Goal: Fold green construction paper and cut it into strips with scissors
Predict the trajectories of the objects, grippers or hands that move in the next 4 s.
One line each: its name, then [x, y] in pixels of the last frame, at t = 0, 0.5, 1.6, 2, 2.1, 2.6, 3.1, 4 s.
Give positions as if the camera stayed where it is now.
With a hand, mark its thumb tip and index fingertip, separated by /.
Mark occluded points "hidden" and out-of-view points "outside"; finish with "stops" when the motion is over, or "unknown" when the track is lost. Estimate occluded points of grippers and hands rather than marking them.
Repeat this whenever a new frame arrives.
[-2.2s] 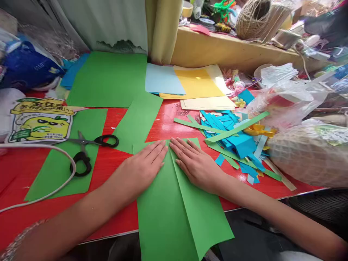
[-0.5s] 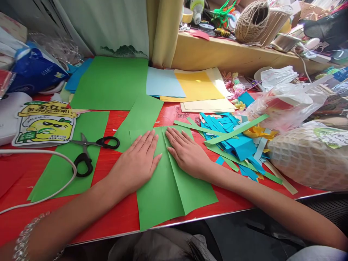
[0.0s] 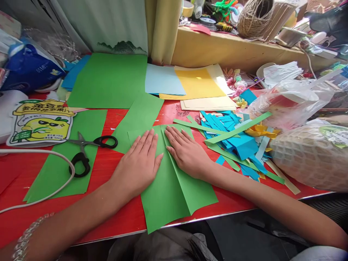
green paper half-sheet: [158, 180] hidden [152, 168] [149, 163] [151, 164] [153, 166] [155, 167] [152, 156]
green paper half-sheet: [190, 174] hidden [186, 163] [184, 158] [184, 159] [185, 159] [186, 158] [184, 151]

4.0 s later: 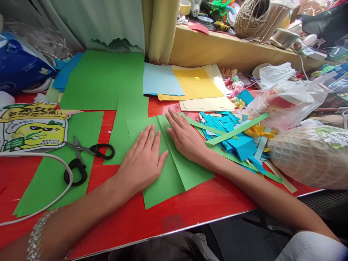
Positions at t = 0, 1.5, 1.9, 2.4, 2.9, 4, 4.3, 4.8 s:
green paper half-sheet: [153, 159] [151, 149] [151, 149] [151, 150] [149, 148] [146, 137] stops
green paper half-sheet: [186, 154] [182, 145] [180, 144] [179, 143] [179, 143] [177, 134] stops
left hand: [167, 152]/[159, 131] [163, 142]/[156, 123] [165, 145]/[157, 127] [165, 147]/[156, 128] [161, 142]/[155, 122] [165, 147]/[161, 127] [165, 150]/[160, 131] [166, 151]/[158, 132]
right hand: [168, 130]/[165, 116] [167, 132]/[164, 118] [166, 138]/[163, 124] [166, 138]/[163, 124] [167, 139]/[165, 123] [168, 136]/[164, 121] [169, 142]/[166, 128] unknown

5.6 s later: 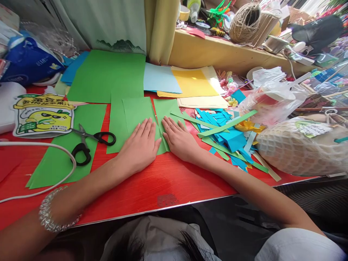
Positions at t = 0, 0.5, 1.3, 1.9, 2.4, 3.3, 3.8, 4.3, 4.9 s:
green paper half-sheet: [141, 125] [141, 125] [140, 127] hidden hidden [135, 131] [135, 134] [135, 131] [137, 129]
green paper half-sheet: [170, 124] [171, 125] [172, 126] [173, 125] [175, 126] [178, 125] [177, 127] [175, 134] [168, 145]

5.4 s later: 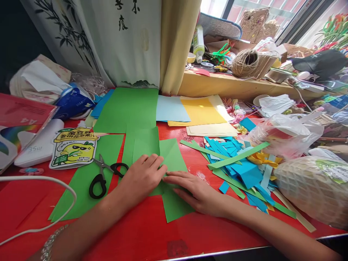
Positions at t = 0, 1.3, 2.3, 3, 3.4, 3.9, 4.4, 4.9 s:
green paper half-sheet: [147, 156] [172, 190] [159, 224] [159, 224] [159, 224] [159, 224] [159, 224] hidden
green paper half-sheet: [175, 178] [149, 225] [149, 225] [149, 225] [149, 225] [149, 225] [149, 225] hidden
green paper rectangle: [128, 151] [138, 159] hidden [181, 172] [181, 189] [177, 198] [172, 187] hidden
green paper rectangle: [90, 179] [90, 179] [96, 178] [94, 177] [92, 176] [94, 151] [116, 134] [163, 180]
left hand: [156, 168]/[160, 170] [143, 150]/[130, 140] [107, 137]/[116, 134] [112, 135]/[119, 138] [104, 133]/[115, 132] [78, 118]/[81, 118] [105, 74]/[123, 71] [172, 139]/[170, 134]
right hand: [176, 191]/[162, 181] [171, 179]/[174, 157] unknown

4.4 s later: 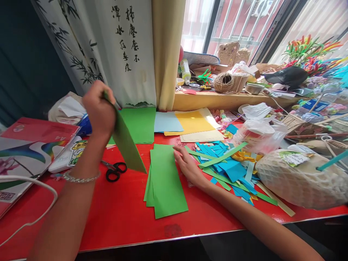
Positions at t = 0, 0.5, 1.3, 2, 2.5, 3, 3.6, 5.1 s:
green paper rectangle: [126, 139] [161, 177] [162, 189] [160, 183] [166, 151] [162, 148] [164, 147] [169, 136]
left hand: [119, 104]/[130, 101] [168, 146]/[167, 142] [169, 152]/[164, 152] [158, 157]/[159, 150] [150, 132]/[150, 128] [141, 145]/[141, 131] [144, 146]/[145, 135] [142, 140]/[143, 141]
right hand: [176, 153]/[172, 147] [167, 205]/[161, 194] [170, 226]/[163, 220] [171, 218]/[162, 210] [183, 171]/[191, 140] [185, 147]/[184, 143] [187, 146]/[186, 144] [198, 138]/[197, 141]

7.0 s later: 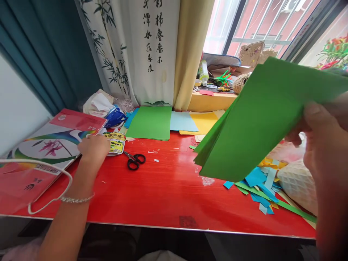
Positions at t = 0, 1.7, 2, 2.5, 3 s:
green paper rectangle: hidden [179, 172] [178, 167] [145, 179] [98, 168]
yellow cartoon snack pouch: [113, 144] hidden [65, 132] stops

